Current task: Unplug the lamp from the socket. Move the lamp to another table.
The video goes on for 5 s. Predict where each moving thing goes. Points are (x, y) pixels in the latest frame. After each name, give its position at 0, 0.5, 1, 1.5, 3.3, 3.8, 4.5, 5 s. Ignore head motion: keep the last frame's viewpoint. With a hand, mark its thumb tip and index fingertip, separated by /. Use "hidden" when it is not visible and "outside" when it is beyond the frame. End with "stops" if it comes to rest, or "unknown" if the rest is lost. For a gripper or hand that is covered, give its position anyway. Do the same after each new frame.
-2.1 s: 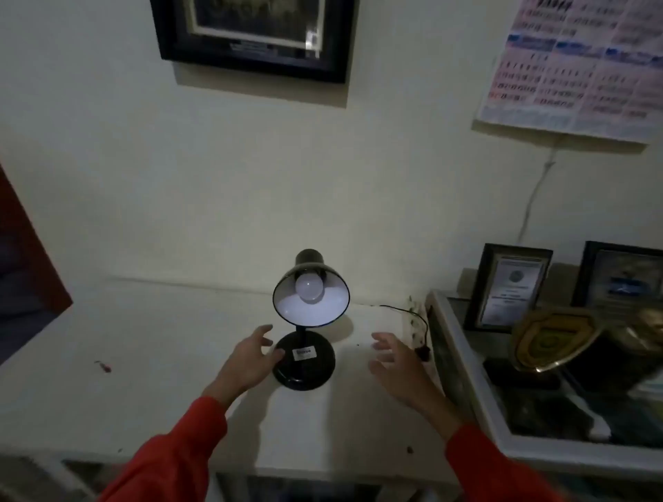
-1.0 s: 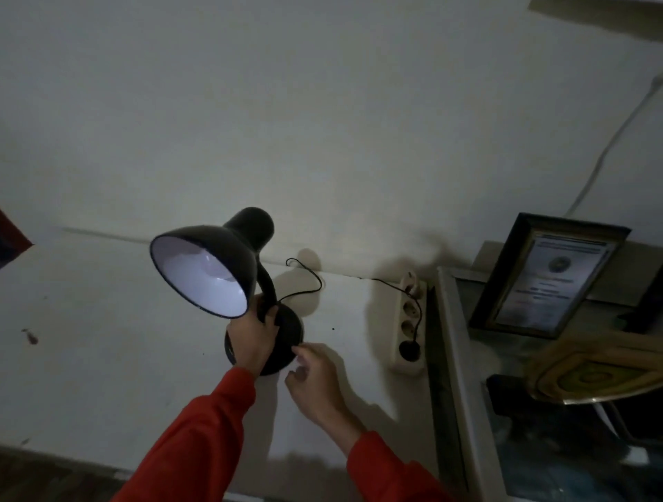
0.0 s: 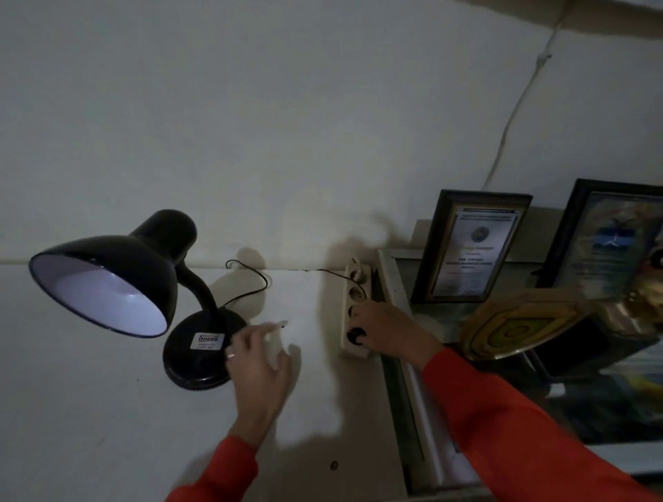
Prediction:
black desk lamp: (161, 295) (161, 295) (161, 295) (161, 295) (174, 329) (145, 326) (109, 268) outside
black lamp plug: (357, 335) (352, 331) (351, 332) (342, 287) (271, 308) (283, 304) (314, 222) hidden
left hand: (285, 349)/(274, 326) (369, 343)/(348, 318) (369, 343)/(354, 325) (354, 348)/(348, 328) (158, 305)/(142, 302) (125, 288)/(189, 251) (122, 248)/(105, 197) (46, 261)/(11, 149)
right hand: (357, 335)/(353, 328) (354, 331)/(341, 324) (351, 326)/(346, 323) (341, 287)/(342, 279) (261, 316)/(265, 297) (276, 315)/(278, 294) (311, 241)/(308, 215) unknown

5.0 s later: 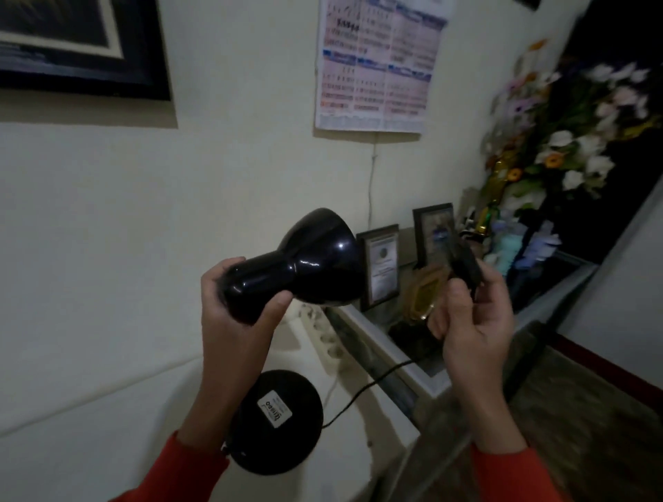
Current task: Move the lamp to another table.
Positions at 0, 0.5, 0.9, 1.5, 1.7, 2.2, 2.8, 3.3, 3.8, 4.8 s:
black desk lamp: (280, 311) outside outside hidden hidden hidden hidden hidden hidden hidden
black lamp plug: (464, 265) outside hidden hidden hidden hidden hidden hidden hidden hidden
left hand: (290, 299)/(250, 261) (629, 446)/(589, 391) outside unknown
right hand: (455, 283)/(459, 261) outside unknown

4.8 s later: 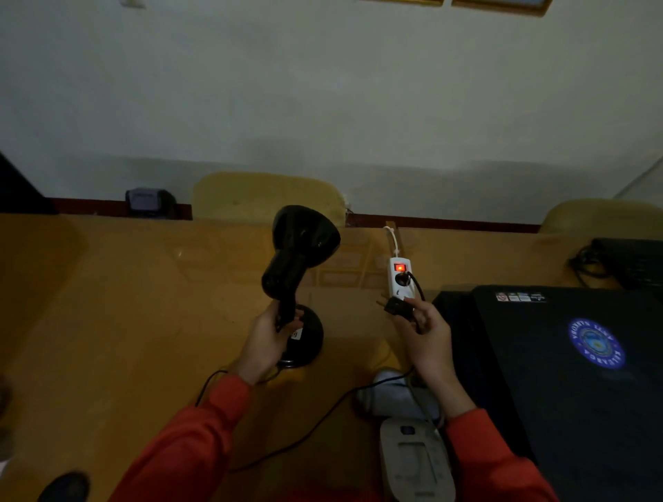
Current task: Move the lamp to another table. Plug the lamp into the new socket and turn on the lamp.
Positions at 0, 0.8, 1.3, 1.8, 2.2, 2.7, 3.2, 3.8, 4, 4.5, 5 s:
black desk lamp: (293, 282) (289, 308) (292, 312) (294, 315) (294, 314) (294, 314) (295, 311) (304, 315) (313, 327) (316, 337) (327, 342)
black lamp plug: (400, 307) (410, 290) (408, 291) (407, 292) (408, 292) (406, 292) (404, 292) (404, 299) stops
left hand: (298, 320)/(297, 300) (301, 385)/(304, 353) unknown
right hand: (397, 319)/(402, 301) (414, 295)/(414, 286) unknown

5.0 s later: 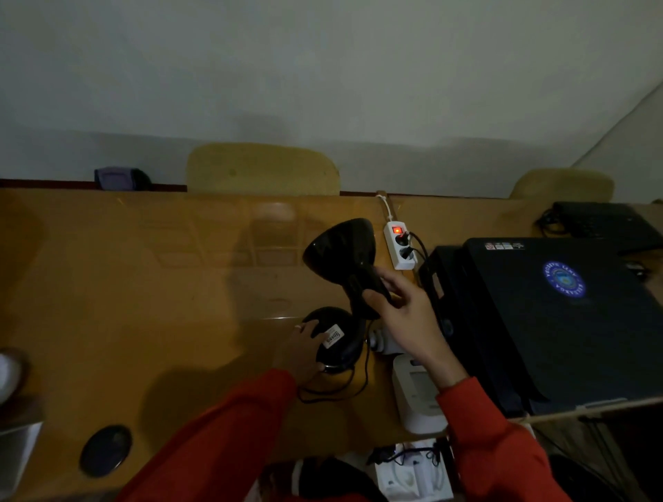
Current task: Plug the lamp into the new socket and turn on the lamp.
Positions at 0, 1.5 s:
right hand: (365, 293)/(366, 268) (338, 283)/(362, 233)

